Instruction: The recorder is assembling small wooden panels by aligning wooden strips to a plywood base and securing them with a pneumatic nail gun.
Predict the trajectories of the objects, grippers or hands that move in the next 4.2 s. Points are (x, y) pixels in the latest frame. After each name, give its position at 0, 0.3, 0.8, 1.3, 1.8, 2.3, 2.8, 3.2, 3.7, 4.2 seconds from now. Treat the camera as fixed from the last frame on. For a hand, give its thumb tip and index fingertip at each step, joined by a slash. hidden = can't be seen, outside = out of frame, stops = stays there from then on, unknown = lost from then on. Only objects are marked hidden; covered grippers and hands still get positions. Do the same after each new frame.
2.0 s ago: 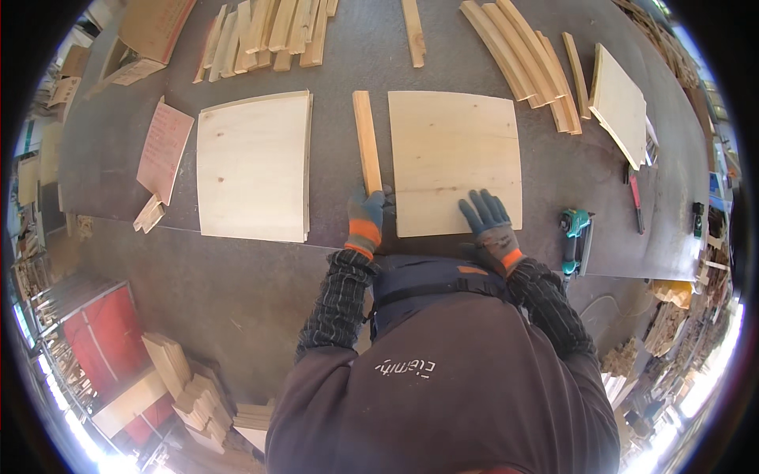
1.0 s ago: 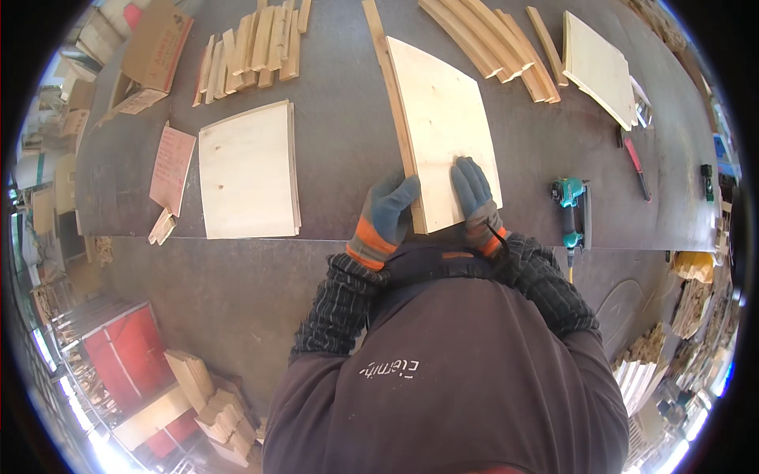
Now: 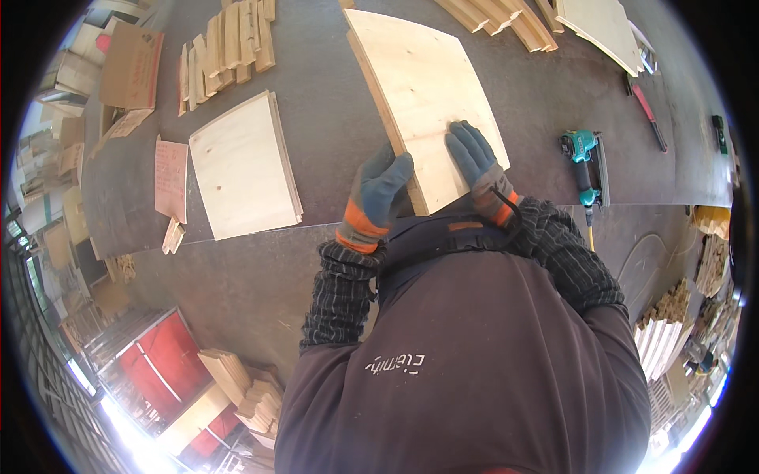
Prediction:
square plywood panel: (431, 104) (432, 102) (444, 104) (449, 109) (455, 103) (456, 105) (471, 129) (471, 135) (472, 140) (469, 142)
wooden strip: (385, 113) (386, 111) (386, 112) (394, 118) (407, 114) (409, 118) (438, 138) (440, 144) stops
teal pneumatic nail gun: (584, 160) (584, 160) (584, 160) (583, 150) (518, 169) (499, 171) (546, 148) (547, 126) (502, 76) (505, 77)
left hand: (398, 159)/(411, 142) (395, 139)/(400, 138) (404, 128)/(406, 147) (412, 133)/(413, 140) (425, 128)/(429, 149) (425, 132)/(424, 158) (427, 121)/(441, 128) (434, 125)/(447, 127) (443, 130)/(453, 141) (451, 136)/(447, 155)

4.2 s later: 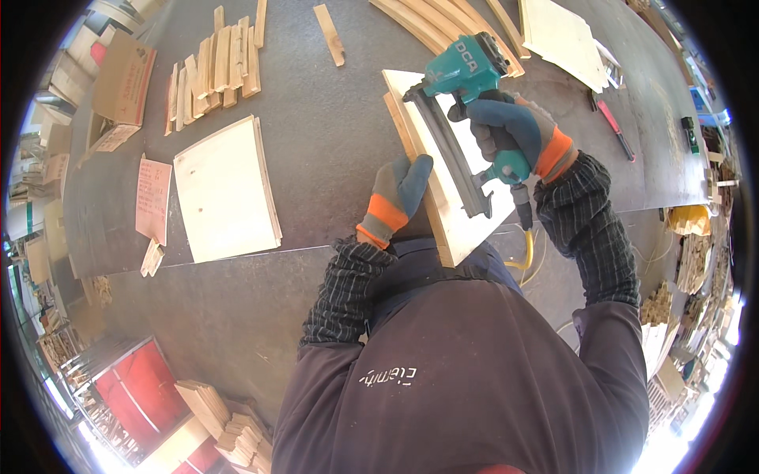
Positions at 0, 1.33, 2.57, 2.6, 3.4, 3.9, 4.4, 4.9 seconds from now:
square plywood panel: (441, 162) (438, 145) (443, 141) (443, 141) (443, 141) (443, 141) (443, 141) (436, 143)
teal pneumatic nail gun: (472, 97) (446, 130) (408, 173) (408, 175) (543, 157) (549, 157) (555, 161) (555, 161)
left hand: (424, 157)/(421, 176) (396, 155)/(388, 154) (408, 218)/(392, 192) unknown
right hand: (477, 110)/(461, 114) (449, 137)/(451, 143) (424, 183)/(430, 188) (423, 188)/(429, 192) (543, 168)/(544, 164) (544, 171)/(549, 156) (499, 198)/(508, 180) (500, 202)/(509, 189)

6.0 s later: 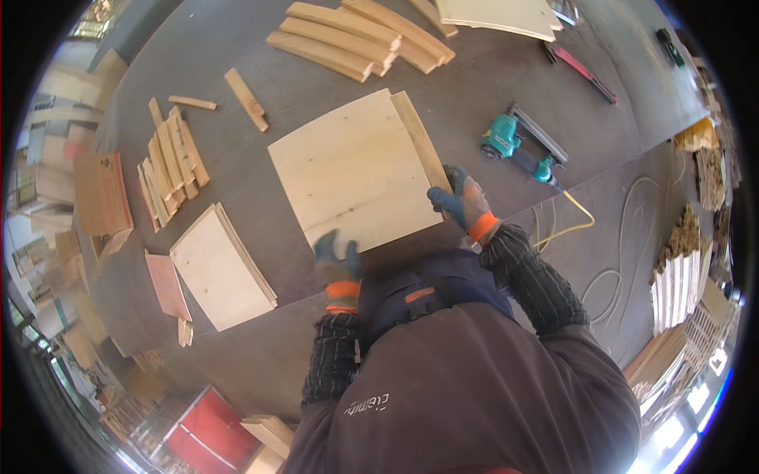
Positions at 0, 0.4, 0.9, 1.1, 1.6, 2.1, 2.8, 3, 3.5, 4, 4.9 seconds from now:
square plywood panel: (356, 169) (356, 175) (368, 199) (365, 204) (362, 208) (363, 211) (360, 211) (363, 211) (349, 210) (339, 207) (348, 210)
wooden strip: (423, 145) (424, 151) (419, 165) (402, 170) (404, 180) (404, 185) (403, 192) (405, 191) (393, 176) (380, 170) (387, 181)
left hand: (353, 241)/(334, 232) (334, 249)/(308, 245) (324, 190)/(290, 172) (334, 99)/(319, 89) (359, 96)/(343, 103) (355, 97)/(349, 95) (358, 102)/(353, 104) (361, 101)/(357, 97) (359, 102)/(355, 101) (344, 121)/(349, 105) (326, 128)/(336, 108)
right hand: (431, 193)/(435, 173) (427, 188)/(436, 174) (445, 221)/(444, 190) (432, 225)/(433, 184) (427, 223)/(418, 191) (439, 243)/(425, 238) (439, 250)/(419, 241) (437, 250)/(419, 243) (426, 254)/(429, 201) (429, 251)/(426, 200) (438, 244)/(423, 221)

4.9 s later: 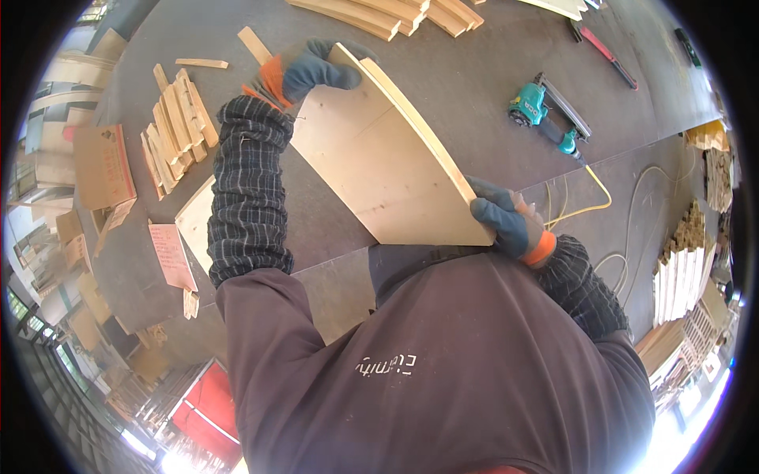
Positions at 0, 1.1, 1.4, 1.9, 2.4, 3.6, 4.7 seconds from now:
square plywood panel: (382, 162) (386, 164) (383, 154) (372, 136) (378, 142) (379, 144) (378, 158)
teal pneumatic nail gun: (544, 114) (544, 114) (544, 114) (541, 113) (521, 157) (489, 165) (490, 128)
left hand: (358, 78)/(366, 60) (362, 79)/(371, 60) (366, 68)/(373, 54) (378, 63)/(366, 51) (388, 69)/(366, 52) (400, 68)/(377, 60) (398, 79)/(396, 76)
right hand: (477, 201)/(456, 179) (479, 212)/(458, 191) (484, 203)/(458, 188) (539, 126)/(547, 98) (521, 185)/(520, 174) (493, 197)/(493, 193) (489, 154)/(488, 151)

